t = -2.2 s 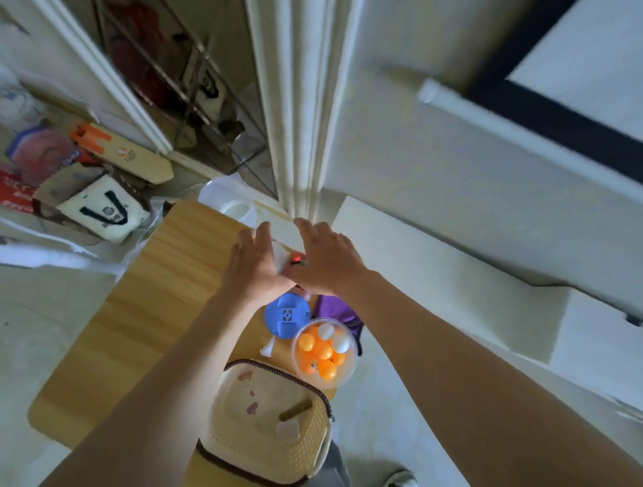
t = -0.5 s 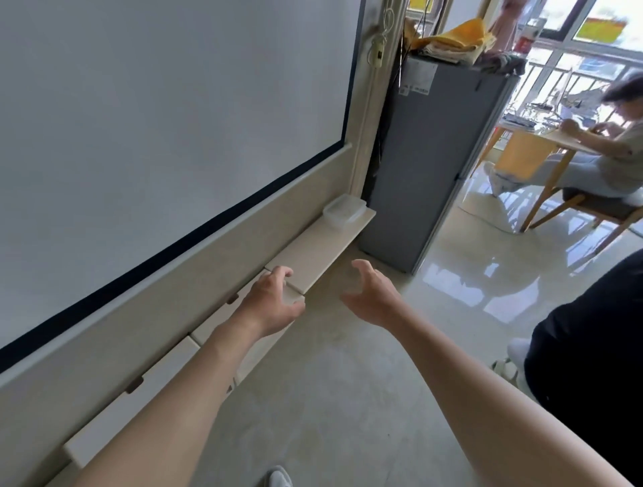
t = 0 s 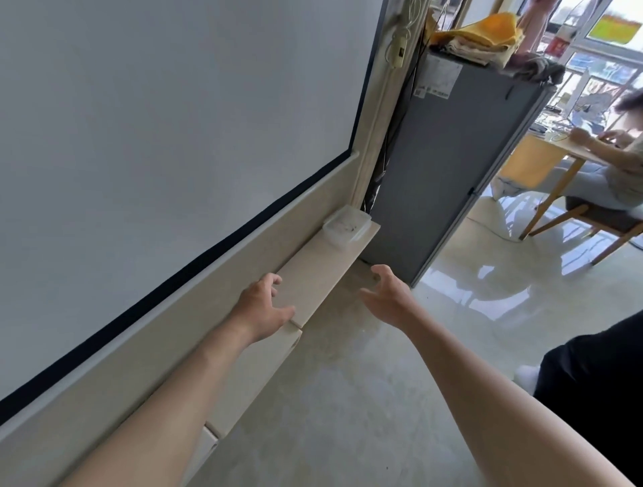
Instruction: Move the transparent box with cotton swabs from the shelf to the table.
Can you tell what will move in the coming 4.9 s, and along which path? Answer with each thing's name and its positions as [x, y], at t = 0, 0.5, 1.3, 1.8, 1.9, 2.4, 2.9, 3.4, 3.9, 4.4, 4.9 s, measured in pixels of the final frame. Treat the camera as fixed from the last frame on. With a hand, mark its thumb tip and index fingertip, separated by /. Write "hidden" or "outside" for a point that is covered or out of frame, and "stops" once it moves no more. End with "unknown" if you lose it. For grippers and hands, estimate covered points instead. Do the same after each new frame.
transparent lidded box of cotton swabs: [347, 226] [347, 226] [346, 225] [346, 227] [347, 229] [343, 228] [307, 269] [234, 358] [234, 484] outside outside
left hand: [292, 307]/[280, 281] [344, 243]/[329, 235] [337, 229]/[325, 243] [339, 240]/[337, 241] [339, 242]/[335, 244] [331, 240]/[322, 244] [290, 273]/[272, 272] [202, 378]/[183, 367] outside outside unknown
right hand: [362, 289]/[372, 267] [378, 226]/[383, 215] [361, 214]/[366, 215] [360, 215]/[363, 217] [360, 216]/[364, 219] [361, 216]/[364, 219] [337, 260]/[334, 244] [270, 333]/[271, 316] [257, 410]/[261, 406] outside outside

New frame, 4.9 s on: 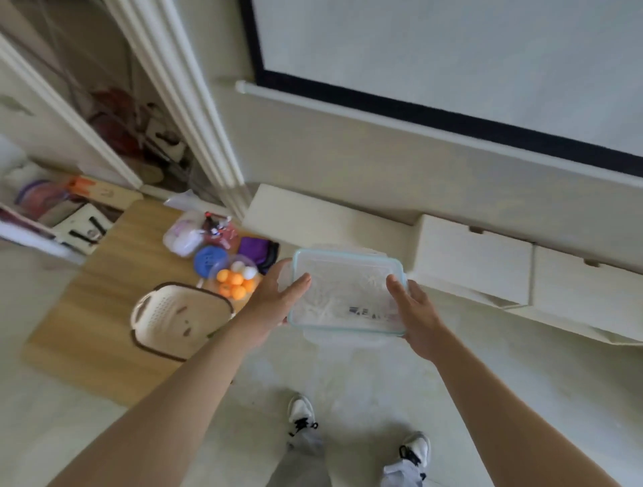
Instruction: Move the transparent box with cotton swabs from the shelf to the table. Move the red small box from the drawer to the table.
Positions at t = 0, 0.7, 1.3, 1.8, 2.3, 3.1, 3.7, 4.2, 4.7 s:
transparent lidded box of cotton swabs: [348, 294] [239, 294] [111, 247] [109, 276] [128, 284] [135, 282] [135, 282] [135, 282] hidden
left hand: [312, 275]/[306, 264] [195, 287]/[196, 277] [77, 257]/[84, 251] [88, 288]/[94, 285] [113, 301]/[112, 305] [93, 289]/[77, 302] [213, 219]/[205, 221] [484, 293]/[459, 264] [537, 317]/[516, 285]
right hand: [389, 278]/[379, 282] [269, 268]/[275, 266] [136, 220]/[151, 221] [149, 258]/[147, 260] [159, 266]/[155, 264] [174, 258]/[175, 259] [282, 247]/[290, 234] [542, 326]/[541, 306] [586, 372]/[588, 358]

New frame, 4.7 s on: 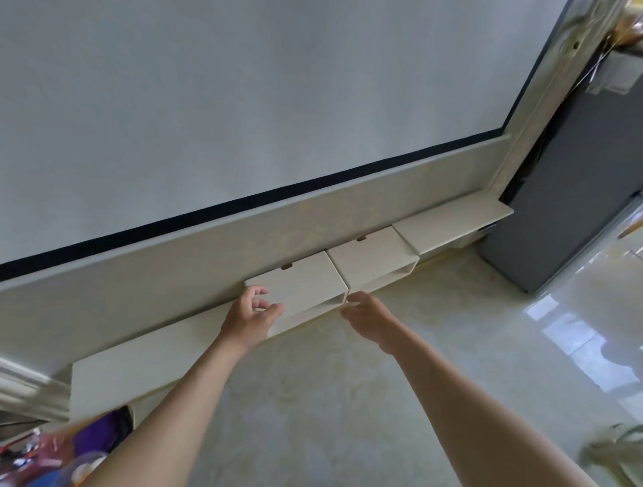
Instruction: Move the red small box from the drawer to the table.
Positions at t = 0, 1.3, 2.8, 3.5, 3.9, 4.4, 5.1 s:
small red cardboard box: hidden [302, 309] [305, 314] [305, 329] [298, 340] [292, 332] [251, 404]
left hand: [284, 305]/[273, 293] [305, 335]/[295, 323] [310, 317]/[305, 307] [311, 335]/[300, 319] [304, 350]/[292, 333] [307, 349]/[285, 324] [273, 424]/[238, 393]
right hand: [343, 311]/[346, 301] [318, 320]/[323, 302] [314, 312]/[308, 303] [312, 334]/[305, 318] [302, 351]/[297, 332] [303, 348]/[297, 321] [273, 416]/[250, 380]

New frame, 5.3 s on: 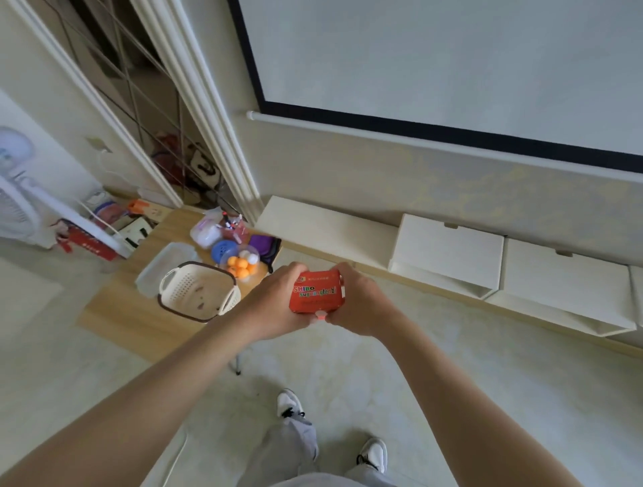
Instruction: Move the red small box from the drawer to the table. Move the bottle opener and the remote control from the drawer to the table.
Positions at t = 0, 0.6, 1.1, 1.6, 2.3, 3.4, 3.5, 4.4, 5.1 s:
small red cardboard box: [318, 291] [183, 278] [124, 308] [150, 315] [144, 309] hidden hidden hidden hidden
left hand: [323, 316]/[313, 278] [188, 295]/[184, 270] [122, 325]/[124, 305] [145, 324]/[150, 306] [138, 320]/[135, 294] [346, 323]/[369, 291] [379, 337]/[404, 305] [539, 322]/[560, 297] [545, 350]/[541, 332]
right hand: [326, 312]/[327, 277] [194, 290]/[199, 268] [141, 318]/[149, 304] [153, 340]/[164, 326] [152, 326]/[162, 313] [408, 351]/[427, 323] [447, 369]/[468, 340] [596, 373]/[615, 356] [566, 341]/[583, 334]

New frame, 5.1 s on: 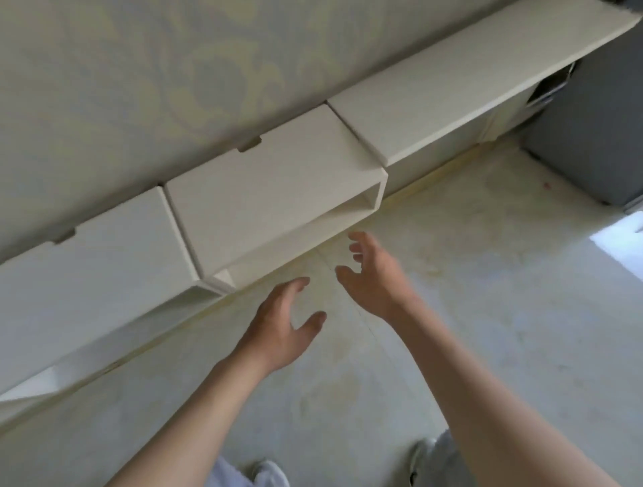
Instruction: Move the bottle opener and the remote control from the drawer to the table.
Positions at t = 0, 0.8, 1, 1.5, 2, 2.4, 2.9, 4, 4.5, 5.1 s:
orange corkscrew bottle opener: hidden [330, 220] [330, 220] [318, 222] [313, 234] [334, 255] hidden hidden hidden hidden
small white remote control: hidden [278, 223] [278, 223] [281, 230] [289, 246] [279, 270] hidden hidden hidden hidden
left hand: [325, 312]/[309, 279] [290, 229]/[258, 203] [290, 222]/[269, 198] [288, 230]/[275, 220] [293, 250]/[282, 243] [273, 276]/[277, 265] unknown
right hand: [337, 268]/[350, 235] [329, 231]/[329, 202] [315, 223]/[316, 198] [321, 224]/[315, 214] [334, 237]/[329, 221] [352, 271]/[345, 262] unknown

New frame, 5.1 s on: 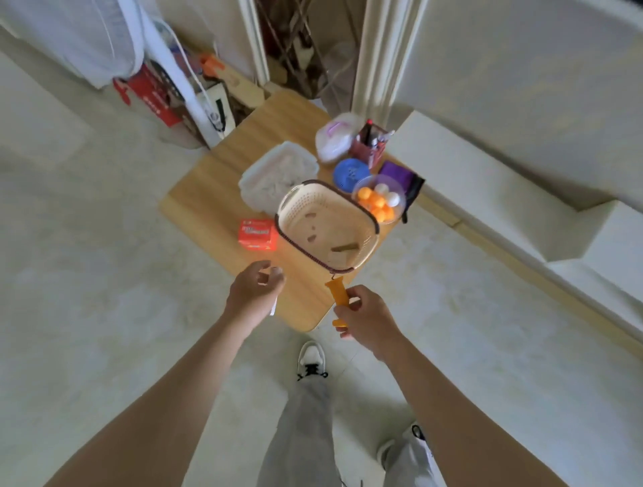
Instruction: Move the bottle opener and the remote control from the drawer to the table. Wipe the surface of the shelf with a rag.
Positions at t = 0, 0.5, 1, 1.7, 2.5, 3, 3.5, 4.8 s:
orange corkscrew bottle opener: [339, 296] [309, 291] [306, 286] [308, 291] [308, 291] [308, 291] [308, 291] hidden
small white remote control: [273, 301] [279, 283] [283, 279] [284, 280] hidden hidden hidden hidden
left hand: [281, 267]/[274, 263] [288, 279]/[280, 278] [291, 275]/[277, 273] [287, 275]/[277, 268] [474, 236]/[467, 220] outside [565, 229]/[555, 210] [413, 197]/[411, 182]
right hand: [337, 307]/[339, 299] [309, 293]/[310, 286] [307, 287]/[311, 274] [327, 296]/[328, 286] [568, 299]/[571, 278] outside outside [478, 233]/[478, 228]

